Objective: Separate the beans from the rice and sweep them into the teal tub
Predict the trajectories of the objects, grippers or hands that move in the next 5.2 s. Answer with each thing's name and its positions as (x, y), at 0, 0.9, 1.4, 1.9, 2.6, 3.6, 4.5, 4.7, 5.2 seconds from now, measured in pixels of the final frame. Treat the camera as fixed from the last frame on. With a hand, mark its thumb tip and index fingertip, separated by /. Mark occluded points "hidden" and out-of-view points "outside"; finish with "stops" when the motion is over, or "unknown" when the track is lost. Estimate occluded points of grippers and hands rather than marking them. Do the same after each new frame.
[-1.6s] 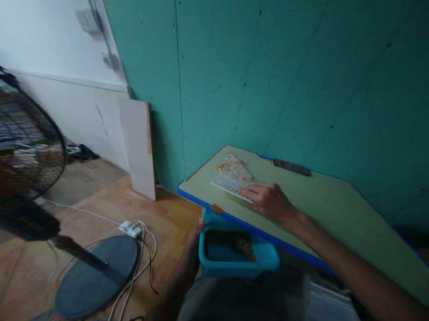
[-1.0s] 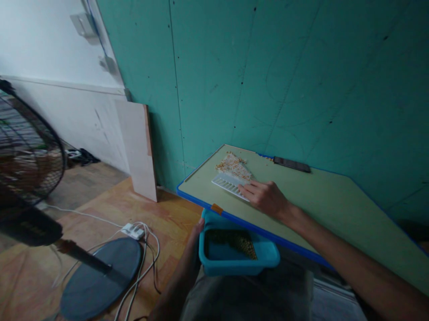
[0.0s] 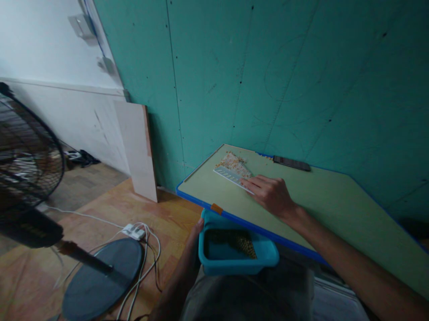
white slotted plastic scraper: (233, 177) (276, 165) (267, 171) (263, 171) (265, 170) (253, 166) (252, 168) stops
pile of mixed beans and rice: (233, 164) (233, 164) (233, 164) (233, 164) (233, 164) (233, 164) (243, 179) stops
left hand: (202, 220)/(213, 214) (206, 221)/(217, 215) (206, 221)/(217, 216) (207, 221)/(217, 216) (207, 221)/(217, 215) (208, 221)/(219, 216) (210, 221)/(220, 216) (210, 223)/(219, 219) (209, 225)/(220, 224)
right hand: (249, 187)/(241, 182) (281, 160)/(286, 158) (273, 168)/(281, 164) (267, 169)/(270, 166) (270, 169)/(272, 165) (265, 166)/(262, 161) stops

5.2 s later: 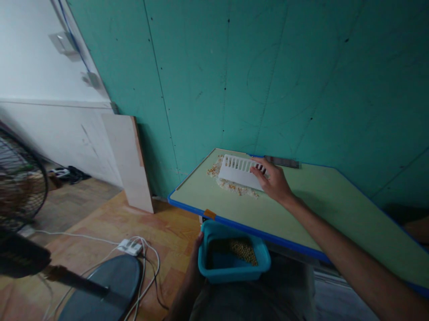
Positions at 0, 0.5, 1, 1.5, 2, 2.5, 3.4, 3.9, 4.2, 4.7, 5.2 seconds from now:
white slotted plastic scraper: (241, 172) (241, 176) (240, 179) (235, 178) (232, 178) (229, 181) (226, 184) (225, 186) stops
teal plastic tub: (233, 254) (233, 254) (234, 255) (234, 254) (234, 253) (233, 255) (233, 255) (221, 249) stops
pile of mixed beans and rice: (231, 185) (232, 189) (232, 193) (231, 194) (232, 194) (229, 165) stops
left hand: (205, 232)/(217, 230) (207, 232)/(218, 226) (206, 232)/(218, 228) (207, 233)/(218, 228) (206, 233)/(215, 228) (205, 233)/(214, 227) (205, 232)/(213, 227) (193, 225)/(203, 221) (192, 221)/(205, 217) (190, 221)/(199, 220) (192, 220)/(206, 216)
right hand: (252, 169)/(248, 162) (251, 171)/(247, 164) (249, 172)/(246, 165) (243, 173)/(241, 165) (240, 174)/(237, 165) (238, 176)/(234, 167) (236, 179)/(231, 171) stops

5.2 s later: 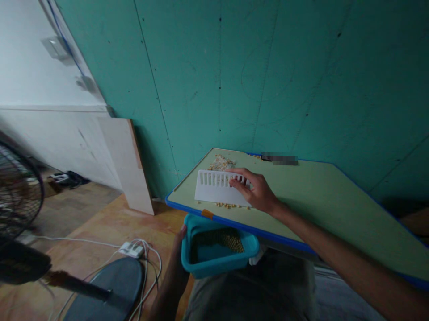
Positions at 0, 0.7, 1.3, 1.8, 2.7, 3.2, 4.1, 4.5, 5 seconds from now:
white slotted plastic scraper: (221, 187) (221, 190) (222, 191) (222, 194) (228, 191) (229, 195) (231, 199) stops
teal plastic tub: (219, 247) (220, 247) (218, 247) (220, 248) (225, 251) stops
left hand: (190, 221)/(204, 217) (190, 222)/(203, 218) (189, 224)/(200, 221) (190, 223)/(201, 222) (195, 227)/(204, 218) stops
right hand: (231, 182)/(226, 173) (231, 184)/(225, 175) (232, 184)/(226, 176) (231, 186)/(227, 178) (234, 182)/(232, 175) (236, 183)/(236, 177) (238, 187)/(239, 183) (236, 188)/(238, 183) (237, 191)/(237, 187)

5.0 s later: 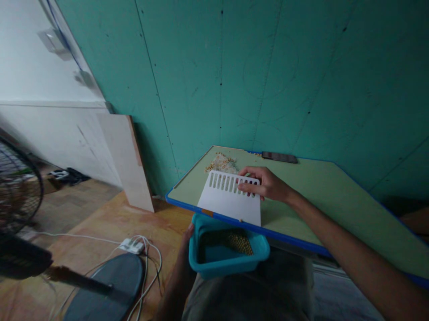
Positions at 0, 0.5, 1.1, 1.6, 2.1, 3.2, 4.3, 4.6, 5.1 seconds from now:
white slotted plastic scraper: (231, 196) (228, 204) (228, 213) (262, 153) (297, 151) (267, 146) (277, 148) (268, 148) (264, 149)
teal plastic tub: (227, 248) (227, 247) (227, 247) (226, 247) (224, 246) (222, 245) (220, 243) stops
left hand: (196, 224)/(206, 218) (195, 223)/(206, 218) (194, 224)/(207, 218) (195, 224)/(206, 218) (194, 224)/(205, 217) (191, 217)/(203, 213) (190, 223)/(203, 221) (188, 220)/(202, 217) (186, 221)/(200, 217)
right hand: (238, 188)/(239, 185) (237, 211)/(249, 210) (236, 221)/(242, 227) (264, 153)/(271, 159) (308, 148)/(307, 144) (270, 140)/(273, 141) (283, 143)/(284, 145) (271, 143)/(273, 144) (266, 145)/(269, 146)

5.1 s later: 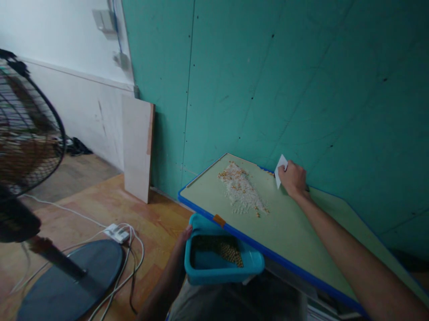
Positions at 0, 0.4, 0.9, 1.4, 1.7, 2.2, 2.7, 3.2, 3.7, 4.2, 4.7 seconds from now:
white slotted plastic scraper: (280, 169) (278, 168) (274, 170) (279, 169) (281, 170) (273, 168) (262, 166) (253, 167) (250, 168) stops
teal plastic tub: (220, 254) (221, 255) (220, 254) (220, 254) (221, 255) (223, 255) (222, 254) (225, 256) (222, 254) (210, 247) (206, 245)
left hand: (192, 223)/(203, 222) (192, 226)/(203, 222) (193, 225)/(203, 223) (192, 225)/(201, 223) (193, 226)/(202, 224) (196, 226)/(206, 224) (195, 226)/(207, 223) (197, 223)/(208, 220) (193, 225)/(207, 223) (183, 220)/(195, 219) (180, 219)/(193, 216)
right hand: (284, 166)/(285, 167) (279, 164)/(281, 165) (281, 168)/(282, 170) (287, 166)/(286, 167) (290, 165)/(291, 167) (280, 167)/(281, 168) (270, 163)/(270, 165) (260, 167)/(261, 168) (257, 167)/(258, 168) (255, 168)/(256, 169) (253, 167)/(257, 171)

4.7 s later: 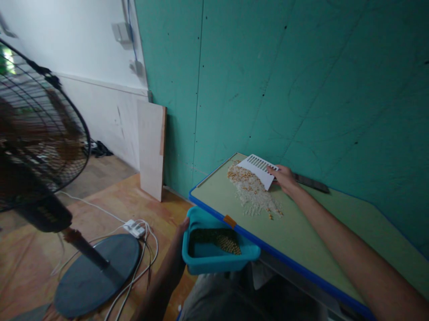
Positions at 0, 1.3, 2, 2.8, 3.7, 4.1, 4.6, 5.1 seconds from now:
white slotted plastic scraper: (259, 169) (256, 172) (251, 175) (244, 179) (239, 183) (237, 184) (235, 186) (234, 189)
teal plastic tub: (217, 245) (223, 249) stops
pile of mixed beans and rice: (252, 189) (251, 194) (250, 198) (246, 201) (241, 204) (239, 206) (234, 206) (225, 207)
left hand: (191, 218)/(203, 215) (195, 222)/(205, 218) (198, 221)/(208, 220) stops
right hand: (265, 167)/(269, 170) (267, 167)/(270, 170) (261, 173)/(263, 172) (254, 177)/(256, 176) (250, 179)/(252, 178) (249, 181)/(250, 179) (247, 182)/(248, 180) (247, 184)/(249, 183)

